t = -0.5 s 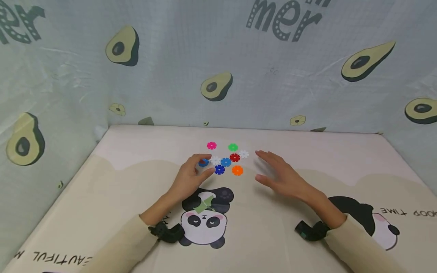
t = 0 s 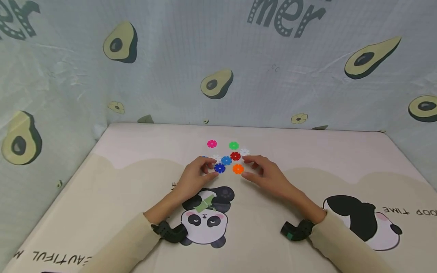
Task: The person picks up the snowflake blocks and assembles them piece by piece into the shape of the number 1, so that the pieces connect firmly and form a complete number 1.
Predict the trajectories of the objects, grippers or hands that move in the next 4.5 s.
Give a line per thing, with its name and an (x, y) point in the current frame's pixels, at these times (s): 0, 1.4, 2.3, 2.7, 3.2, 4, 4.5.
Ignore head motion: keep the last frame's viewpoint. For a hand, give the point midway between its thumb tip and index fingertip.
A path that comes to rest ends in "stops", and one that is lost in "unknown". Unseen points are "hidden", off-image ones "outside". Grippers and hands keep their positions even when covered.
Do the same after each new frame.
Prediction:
dark blue snowflake block: (220, 168) (224, 175) (227, 180) (225, 184) (227, 187) stops
orange snowflake block: (238, 169) (240, 172) (239, 171) (238, 178) (237, 182) stops
left hand: (214, 168) (221, 175) (222, 180) (221, 183) (224, 185) stops
right hand: (240, 167) (237, 171) (236, 169) (235, 177) (235, 182) stops

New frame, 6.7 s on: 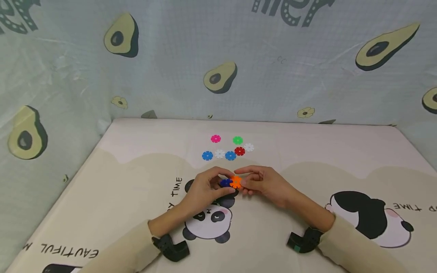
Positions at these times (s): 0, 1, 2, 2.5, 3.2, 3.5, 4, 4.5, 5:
white snowflake block: (249, 147) (249, 147) (249, 147) (249, 147) (249, 147) (251, 147) (253, 147) (255, 152) (253, 160)
right hand: (235, 178) (235, 178) (246, 146) (245, 147) (245, 147) (246, 148) (248, 147) (251, 150) (249, 158)

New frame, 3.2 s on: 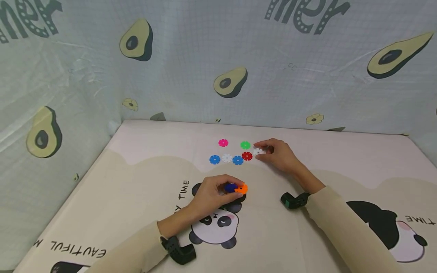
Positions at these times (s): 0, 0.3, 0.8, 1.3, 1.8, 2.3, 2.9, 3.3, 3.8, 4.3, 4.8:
white snowflake block: (257, 152) (260, 152) (261, 152) (264, 157) (262, 165) (259, 179) (254, 184) (255, 186) (254, 188) stops
right hand: (253, 151) (253, 152) (256, 152) (259, 154) (257, 163) (256, 176) (251, 183) (252, 184) (251, 186) (250, 188) (249, 189)

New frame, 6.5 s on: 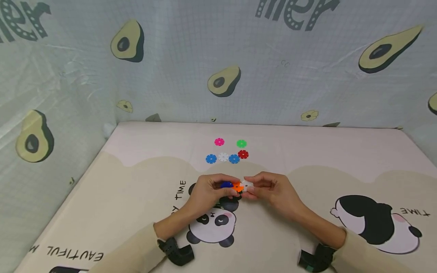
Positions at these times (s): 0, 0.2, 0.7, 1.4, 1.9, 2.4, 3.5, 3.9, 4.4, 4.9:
orange snowflake block: (238, 187) (238, 186) (238, 184) (237, 184) (231, 185) stops
left hand: (236, 187) (235, 185) (231, 177) (236, 182) stops
right hand: (244, 186) (244, 184) (246, 183) (245, 183) (239, 184) (243, 180) (243, 154) stops

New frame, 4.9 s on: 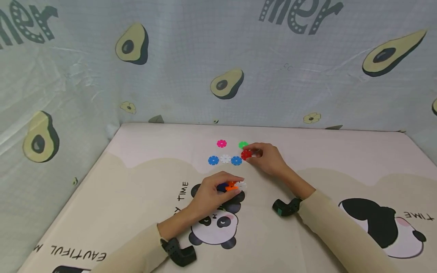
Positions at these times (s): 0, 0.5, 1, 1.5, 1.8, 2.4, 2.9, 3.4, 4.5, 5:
red snowflake block: (247, 154) (247, 155) (250, 159) (252, 169) (252, 175) (253, 180) (252, 182) (252, 185) stops
right hand: (243, 154) (243, 154) (246, 159) (248, 170) (249, 174) (247, 181) (246, 184) (246, 187) stops

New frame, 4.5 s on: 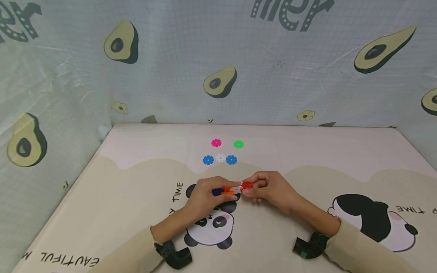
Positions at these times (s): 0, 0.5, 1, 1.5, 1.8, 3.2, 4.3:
red snowflake block: (247, 186) (247, 186) (246, 186) (242, 185) (241, 187) (241, 193) (239, 192)
right hand: (240, 189) (241, 189) (239, 188) (239, 185) (238, 184) (237, 185) (242, 172)

